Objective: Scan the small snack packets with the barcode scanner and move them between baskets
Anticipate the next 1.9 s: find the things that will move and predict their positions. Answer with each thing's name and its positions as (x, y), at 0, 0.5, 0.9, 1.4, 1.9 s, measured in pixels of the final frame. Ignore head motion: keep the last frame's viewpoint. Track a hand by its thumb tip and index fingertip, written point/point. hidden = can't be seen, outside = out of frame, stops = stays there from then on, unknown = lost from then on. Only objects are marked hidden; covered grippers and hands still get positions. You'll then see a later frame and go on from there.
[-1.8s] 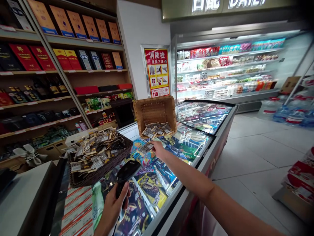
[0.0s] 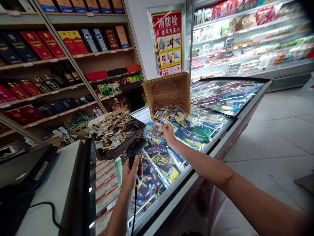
black handheld barcode scanner: (135, 149) (143, 150) (143, 151) (144, 151) (138, 150)
left hand: (138, 155)/(138, 162) (147, 158)/(145, 166) (148, 159)/(145, 167) (147, 158)/(145, 167) (141, 157)/(142, 166)

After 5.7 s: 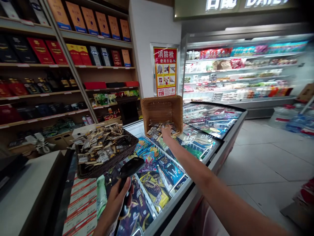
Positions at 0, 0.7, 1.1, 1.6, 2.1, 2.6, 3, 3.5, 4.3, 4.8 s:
black handheld barcode scanner: (130, 169) (107, 169) (114, 167) (129, 167) (132, 168) (132, 167) (127, 167) (119, 169) (108, 168) (120, 166)
left hand: (132, 176)/(131, 188) (115, 173)/(117, 182) (119, 172)/(120, 182) (130, 174)/(130, 181) (133, 178)/(133, 186) (134, 175)/(133, 186) (132, 175)/(129, 183) (123, 174)/(124, 185) (113, 174)/(116, 179) (123, 174)/(124, 179)
right hand: (162, 127)/(163, 122) (124, 136)/(121, 137) unknown

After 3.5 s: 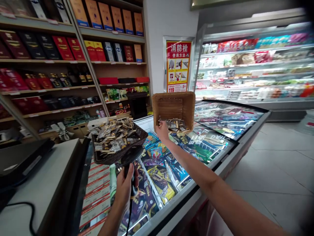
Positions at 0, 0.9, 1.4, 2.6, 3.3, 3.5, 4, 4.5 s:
black handheld barcode scanner: (130, 157) (121, 156) (131, 155) (144, 159) (142, 158) (141, 158) (117, 155) (109, 156)
small snack packet: hidden (141, 125) hidden (160, 143) (164, 131) hidden hidden hidden
left hand: (134, 163)/(134, 172) (126, 161)/(128, 166) (134, 162)/(134, 167) (145, 168)/(141, 177) (145, 165)/(142, 176) (143, 165)/(141, 175) (123, 159)/(123, 168) (115, 159)/(116, 167)
right hand: (152, 127)/(153, 124) (145, 123)/(147, 125) unknown

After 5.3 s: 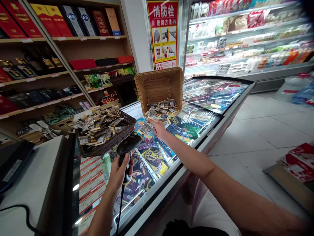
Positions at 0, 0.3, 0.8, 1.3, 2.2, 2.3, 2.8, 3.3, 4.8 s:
black handheld barcode scanner: (128, 146) (129, 147) (130, 147) (131, 146) (123, 147) (120, 147) (107, 147) (123, 145) (85, 146)
small snack packet: hidden hidden hidden hidden hidden hidden (115, 129) (142, 123) hidden
left hand: (129, 152)/(129, 161) (131, 152)/(130, 161) (131, 154)/(133, 164) (133, 154)/(132, 163) (127, 151)/(128, 159) (124, 150)/(125, 158) (115, 150)/(116, 158) (126, 153)/(127, 161) (93, 150)/(96, 157)

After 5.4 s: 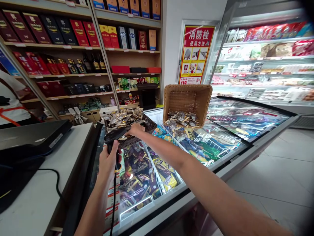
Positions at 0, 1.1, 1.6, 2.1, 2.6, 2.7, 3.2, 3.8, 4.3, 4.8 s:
black handheld barcode scanner: (114, 137) (146, 145) (148, 144) (127, 138) (113, 136) (110, 136) (113, 136) (146, 145) (146, 144) (119, 135)
small snack packet: hidden hidden hidden hidden hidden hidden (133, 114) (162, 132) (161, 134) hidden
left hand: (118, 139)/(118, 146) (148, 153)/(142, 163) (150, 153)/(143, 163) (133, 143)/(129, 148) (117, 139)/(118, 146) (115, 139)/(116, 146) (119, 141)/(118, 147) (148, 154)/(142, 162) (148, 153)/(143, 161) (125, 140)/(123, 144)
right hand: (120, 136)/(130, 130) (163, 122)/(164, 123) (164, 123)/(165, 124) (175, 114)/(179, 110) (126, 115)/(127, 119) (123, 114)/(127, 118) (139, 111)/(139, 113) (166, 122)/(167, 126) (164, 124)/(164, 127) (181, 110)/(179, 110)

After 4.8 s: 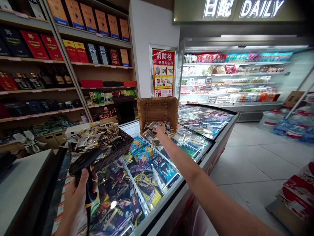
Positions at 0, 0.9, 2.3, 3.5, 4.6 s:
black handheld barcode scanner: (86, 163) (81, 166) (120, 166) (65, 169) (110, 165)
left hand: (93, 168)/(93, 173) (85, 171)/(88, 180) (121, 176)/(117, 188) (77, 170)/(77, 180) (113, 172)/(110, 184)
right hand: (156, 123)/(155, 122) (93, 139)/(99, 141) (142, 140)/(142, 142) (135, 130)/(134, 127) (142, 137)/(143, 139)

